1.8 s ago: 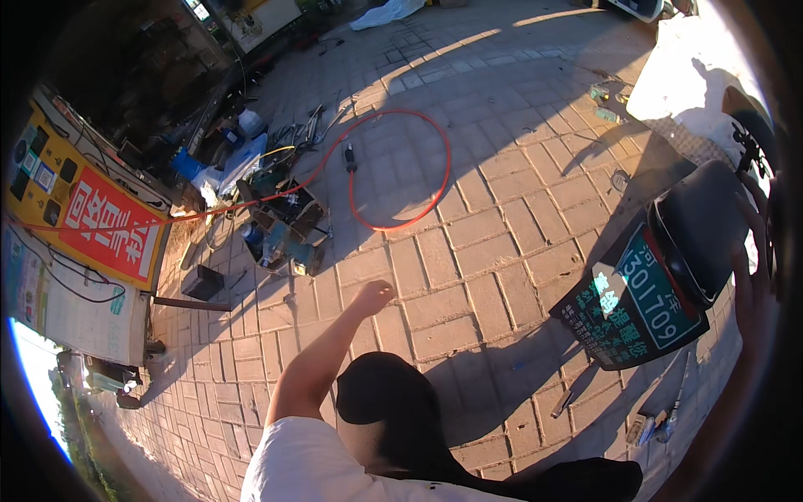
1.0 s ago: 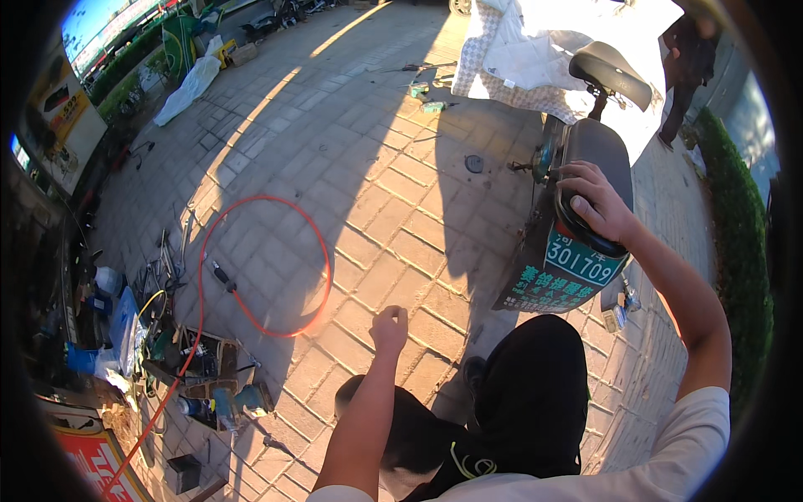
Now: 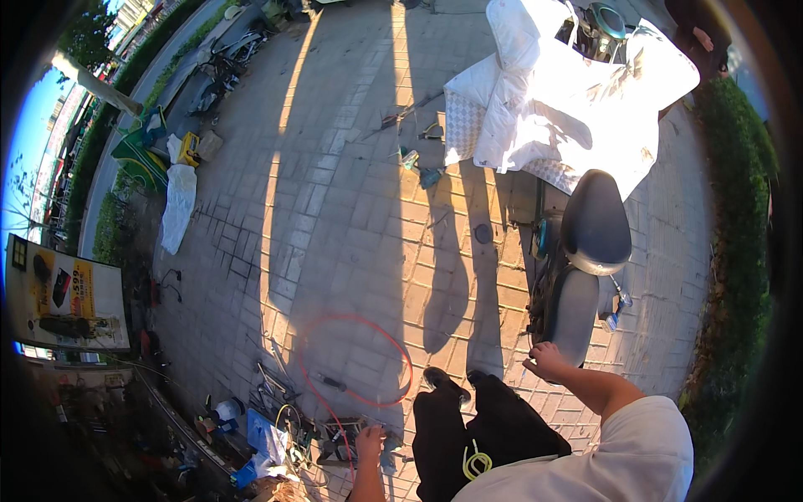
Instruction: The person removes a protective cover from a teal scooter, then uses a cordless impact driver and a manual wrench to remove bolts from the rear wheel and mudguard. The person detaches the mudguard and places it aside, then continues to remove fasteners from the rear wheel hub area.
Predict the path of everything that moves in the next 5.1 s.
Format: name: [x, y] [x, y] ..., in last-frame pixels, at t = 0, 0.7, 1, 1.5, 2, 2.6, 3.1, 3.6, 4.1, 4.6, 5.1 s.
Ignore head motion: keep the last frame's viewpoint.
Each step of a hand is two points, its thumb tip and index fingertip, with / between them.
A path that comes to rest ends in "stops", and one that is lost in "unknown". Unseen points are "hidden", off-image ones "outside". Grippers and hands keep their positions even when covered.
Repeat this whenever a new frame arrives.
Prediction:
large silver combination wrench: [404, 112] [404, 112] [404, 112] [404, 112] [420, 103] [380, 53] [370, 312] [385, 396] [449, 436] [577, 372] [555, 334]
left hand: [375, 424]/[380, 425] [280, 263]/[281, 270] [266, 243]/[266, 253] [271, 198]/[267, 210] [250, 200]/[246, 212] [251, 173]/[251, 181] [315, 158]/[312, 162] [424, 201]/[423, 199] [620, 242]/[619, 233] stops
right hand: [522, 364]/[528, 354] [355, 173]/[357, 182] [400, 127]/[402, 130] [411, 138]/[415, 140] [416, 118]/[416, 120] [369, 68]/[371, 79] [351, 308]/[344, 320] [364, 387]/[355, 385] [435, 439]/[424, 438] [572, 387]/[564, 390] [555, 347]/[551, 351]

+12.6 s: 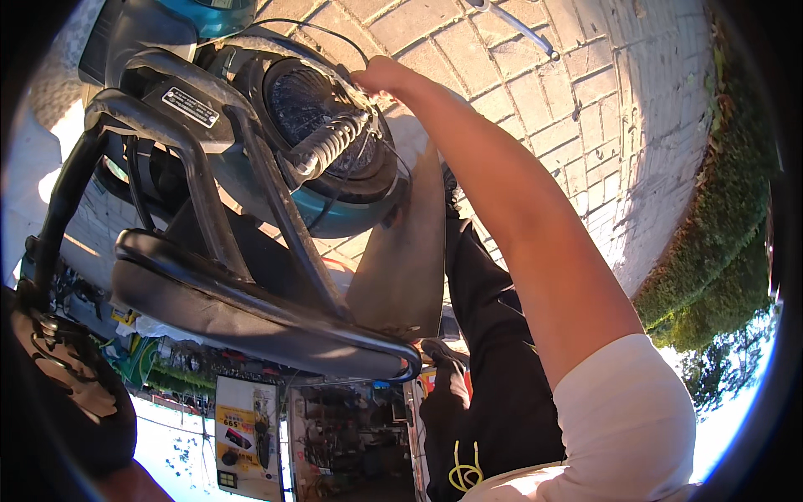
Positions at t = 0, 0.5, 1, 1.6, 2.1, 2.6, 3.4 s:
right hand: [347, 73]/[368, 92] [343, 69]/[365, 92] [344, 76]/[366, 77] [554, 237]/[548, 246] [485, 404]/[501, 387] [69, 401]/[47, 371] [99, 292]/[98, 265]

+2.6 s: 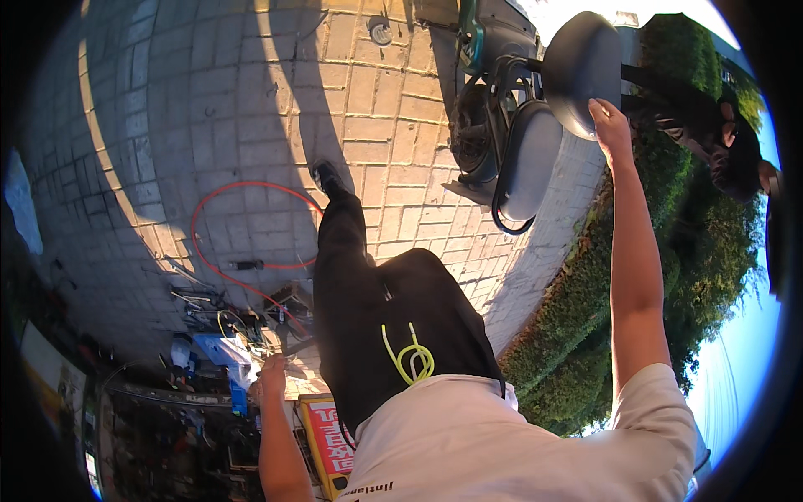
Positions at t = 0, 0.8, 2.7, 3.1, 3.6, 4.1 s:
left hand: [277, 358]/[281, 356] [226, 348]/[231, 342] [121, 369]/[123, 359] [89, 350]/[88, 340] [62, 329]/[61, 320] [126, 315]/[126, 303]
right hand: [590, 104]/[592, 104] [543, 92]/[545, 93] [45, 321]/[47, 320] [64, 368]/[64, 368] [116, 389]/[119, 385] [131, 380]/[132, 376]

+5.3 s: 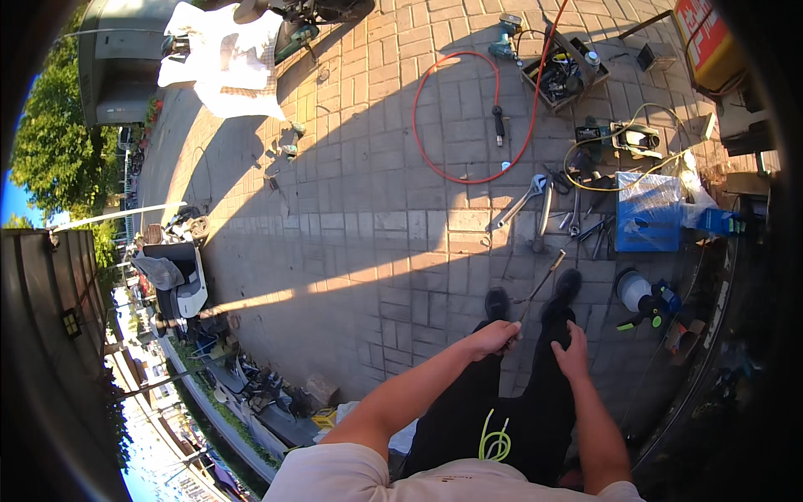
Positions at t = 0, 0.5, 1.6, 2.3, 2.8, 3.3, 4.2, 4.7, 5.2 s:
dark T-handle socket wrench: [538, 287] [598, 405] [519, 494] [525, 490] [530, 486] [535, 420] [569, 376] [516, 326] [467, 257]
small silver spanner: hidden hidden hidden hidden hidden hidden [417, 486] [366, 407] [287, 302]
left hand: [521, 323]/[518, 339] [574, 464]/[564, 473] unknown
right hand: [551, 346]/[566, 325] [594, 415]/[601, 400] [524, 492]/[519, 490] [546, 440]/[537, 434] [544, 483]/[540, 474] [550, 420]/[549, 408] [567, 388]/[574, 387] [509, 333]/[510, 335] [456, 271]/[457, 275]

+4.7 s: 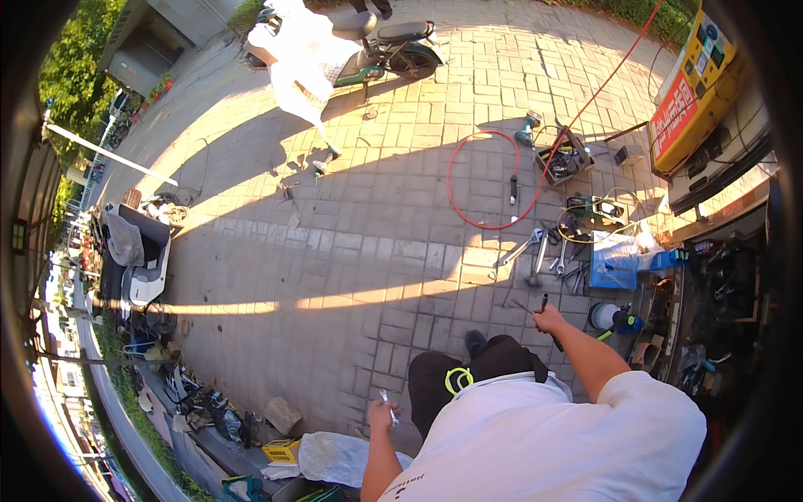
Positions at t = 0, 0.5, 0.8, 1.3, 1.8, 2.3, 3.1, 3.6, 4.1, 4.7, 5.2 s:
dark T-handle socket wrench: [541, 311] [514, 254] [490, 210] [423, 84] [400, 98] stops
small silver spanner: [388, 407] [313, 291] [339, 188] [375, 81] [397, 93] [393, 94] [391, 78] hidden hidden hidden hidden
left hand: [388, 403]/[390, 402] [317, 281]/[320, 285] [310, 148]/[311, 153] [377, 81]/[378, 85] [400, 86]/[400, 87] [395, 87]/[396, 90] [390, 79]/[389, 81] [390, 77]/[389, 75] [393, 80]/[393, 77] stops
right hand: [536, 316]/[536, 320] [505, 263]/[505, 267] [483, 212]/[485, 216] [417, 82]/[421, 83] [399, 94]/[398, 94] stops

